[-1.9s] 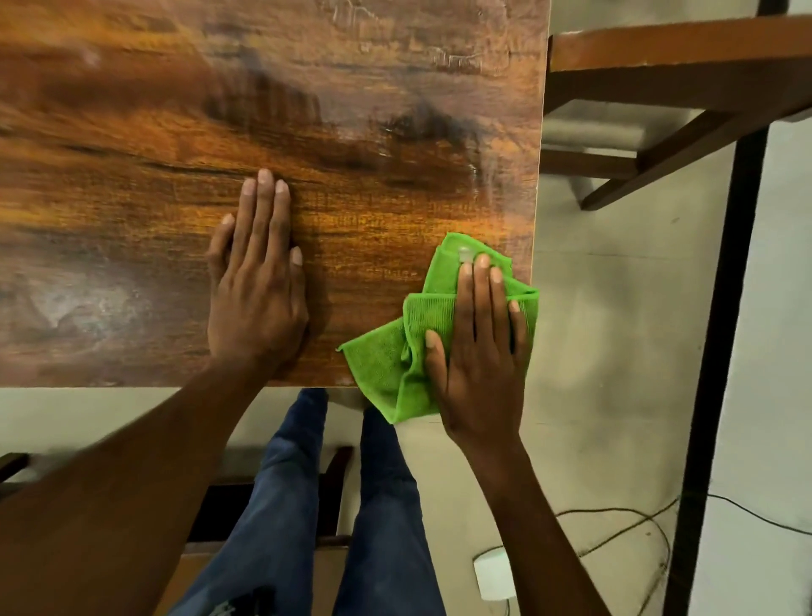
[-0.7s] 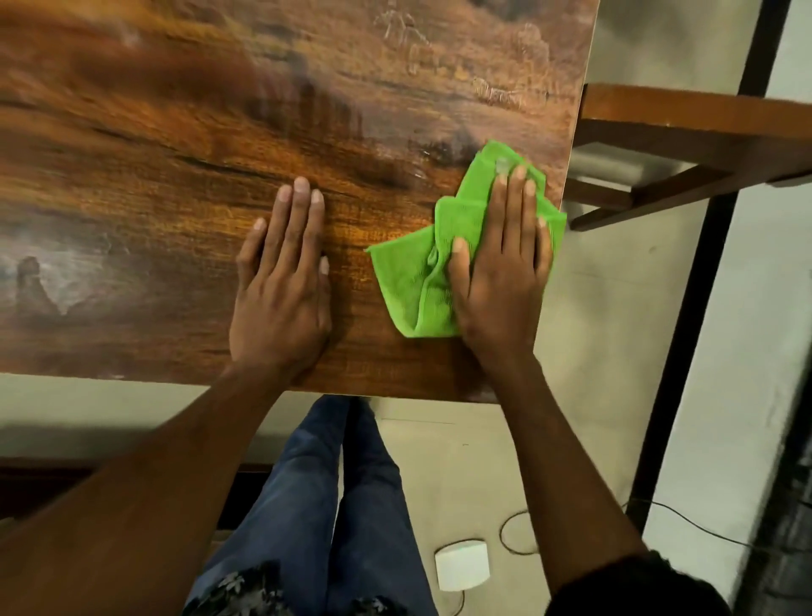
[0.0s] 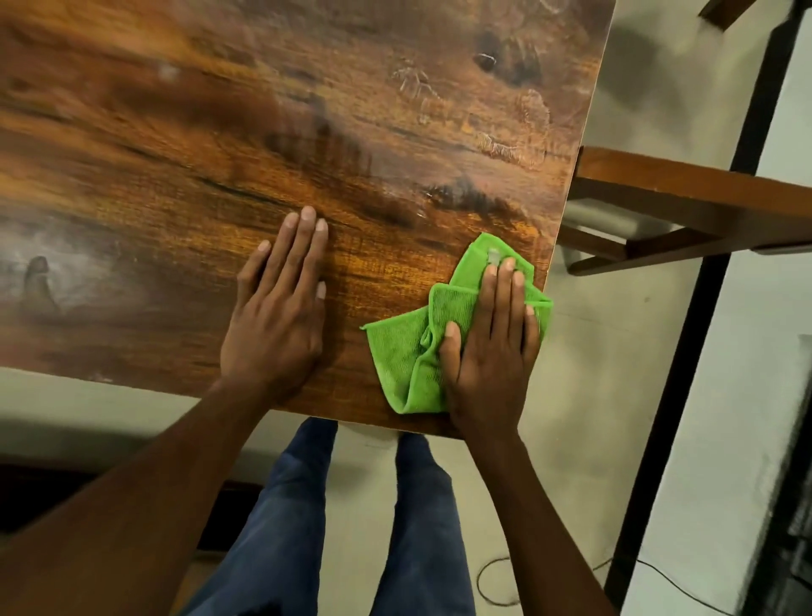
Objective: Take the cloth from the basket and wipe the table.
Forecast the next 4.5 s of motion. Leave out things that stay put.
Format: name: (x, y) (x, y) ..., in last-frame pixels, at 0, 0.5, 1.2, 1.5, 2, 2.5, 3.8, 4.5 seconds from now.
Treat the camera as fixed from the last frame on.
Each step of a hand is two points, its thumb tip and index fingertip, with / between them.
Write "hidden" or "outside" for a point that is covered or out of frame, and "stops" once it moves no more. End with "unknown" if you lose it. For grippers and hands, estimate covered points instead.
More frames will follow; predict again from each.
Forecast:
green cloth: (462, 328) (450, 345) (415, 333) (402, 353) (466, 286) (492, 261) (471, 212) (481, 201)
left hand: (316, 282)/(311, 220) (320, 282)/(316, 222) (312, 283)/(297, 219) (300, 279)/(277, 214) (372, 334)/(312, 320) (372, 339)/(314, 323) (374, 333)/(316, 319) (366, 253)/(306, 246)
right hand: (461, 324)/(501, 274) (440, 345)/(454, 281) (404, 335)/(369, 284) (372, 376)/(341, 319) (448, 300)/(409, 252) (485, 269)/(444, 225) (461, 220)/(416, 174) (467, 211)/(421, 162)

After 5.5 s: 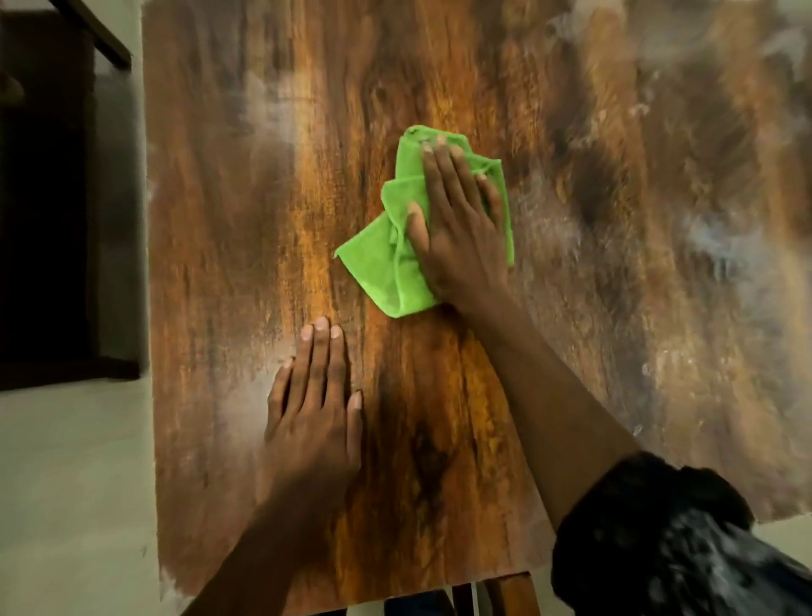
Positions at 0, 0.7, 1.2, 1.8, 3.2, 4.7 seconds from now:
green cloth: (429, 221) (496, 460) (528, 209) (546, 512) (296, 486) (624, 306)
left hand: (349, 397)/(329, 336) (347, 401)/(327, 340) (355, 398)/(334, 336) (352, 398)/(334, 337) (253, 513)/(230, 449) (482, 455)/(462, 395)
right hand: (416, 210)/(435, 155) (493, 445)/(516, 389) (537, 196)/(553, 149) (540, 500)/(562, 441) (274, 473)/(283, 408) (613, 281)/(622, 230)

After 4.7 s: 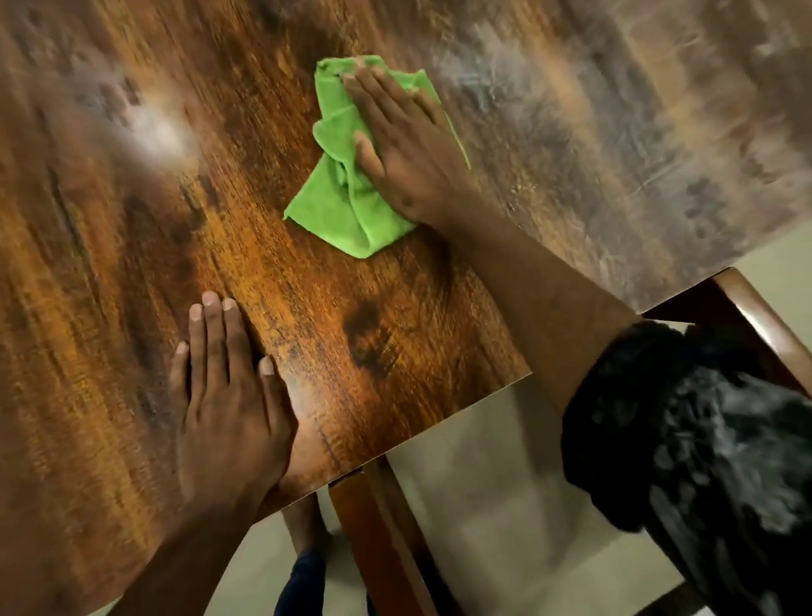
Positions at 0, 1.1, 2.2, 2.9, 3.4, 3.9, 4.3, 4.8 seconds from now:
green cloth: (373, 155) (467, 205) (525, 287) stops
right hand: (355, 133)/(355, 77) (474, 186)/(471, 133) outside unknown

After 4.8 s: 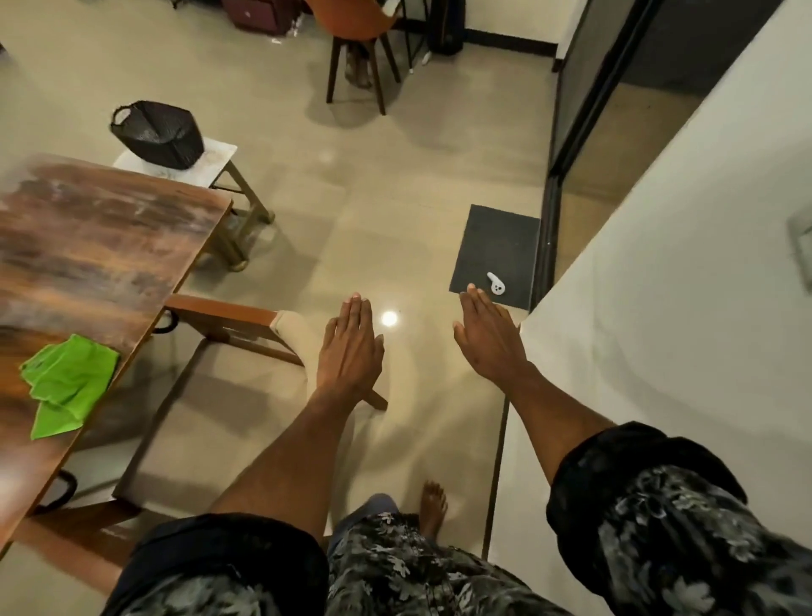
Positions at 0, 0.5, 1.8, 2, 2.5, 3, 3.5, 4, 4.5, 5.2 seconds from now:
green cloth: (69, 381) (69, 381) (69, 381) (69, 381) (69, 381) (69, 381) (63, 384) (80, 359) (17, 314) outside
left hand: (375, 332)/(360, 298) (355, 261)/(332, 240) (242, 191)/(208, 190) (205, 190)/(169, 190) (137, 244)/(100, 257) (147, 306)/(131, 336) (171, 316)/(147, 340) (60, 391)/(32, 411) (44, 372)/(15, 387) (58, 347)/(26, 358)
right hand: (459, 323)/(467, 296) (413, 233)/(416, 210) (286, 151)/(274, 141) (259, 142)/(247, 129) (169, 183)/(154, 178) (110, 284)/(86, 291) (59, 397)/(36, 395) (79, 370)/(47, 357) outside outside

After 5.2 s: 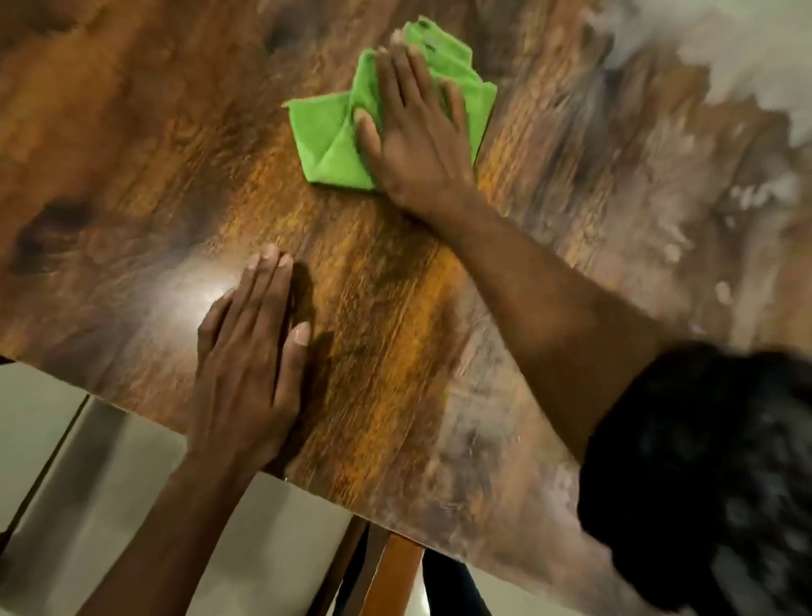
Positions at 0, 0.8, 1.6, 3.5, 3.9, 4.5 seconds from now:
green cloth: (396, 114) (430, 414) (471, 354) (672, 555) (505, 377) (622, 502)
left hand: (296, 323)/(279, 256) (357, 318)/(346, 254) (372, 308)/(367, 250) unknown
right hand: (367, 111)/(398, 58) (393, 416)/(446, 352) (446, 345)/(505, 295) (674, 553)/(732, 513) (482, 372)/(531, 310) (601, 496)/(644, 435)

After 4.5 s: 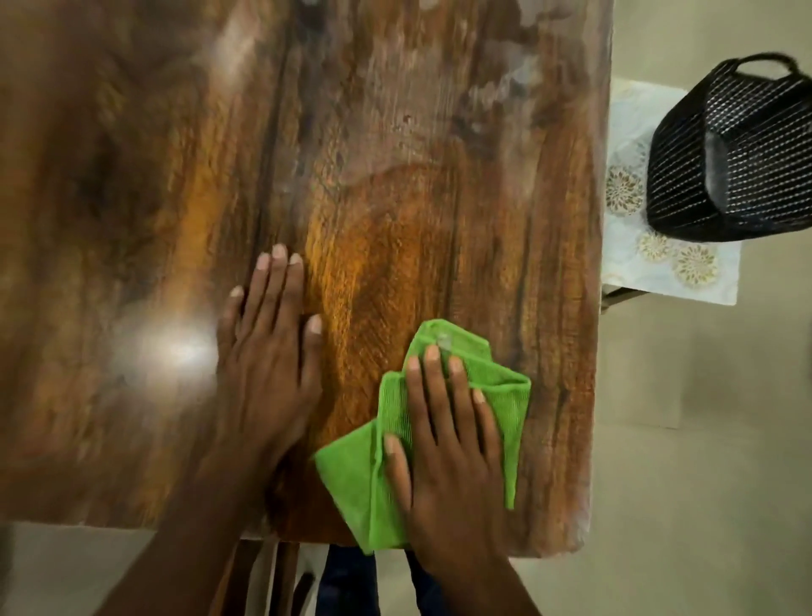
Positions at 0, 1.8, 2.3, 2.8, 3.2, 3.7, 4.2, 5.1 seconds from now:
green cloth: (429, 434) hidden hidden hidden (501, 117) (511, 463) (545, 41) (540, 460)

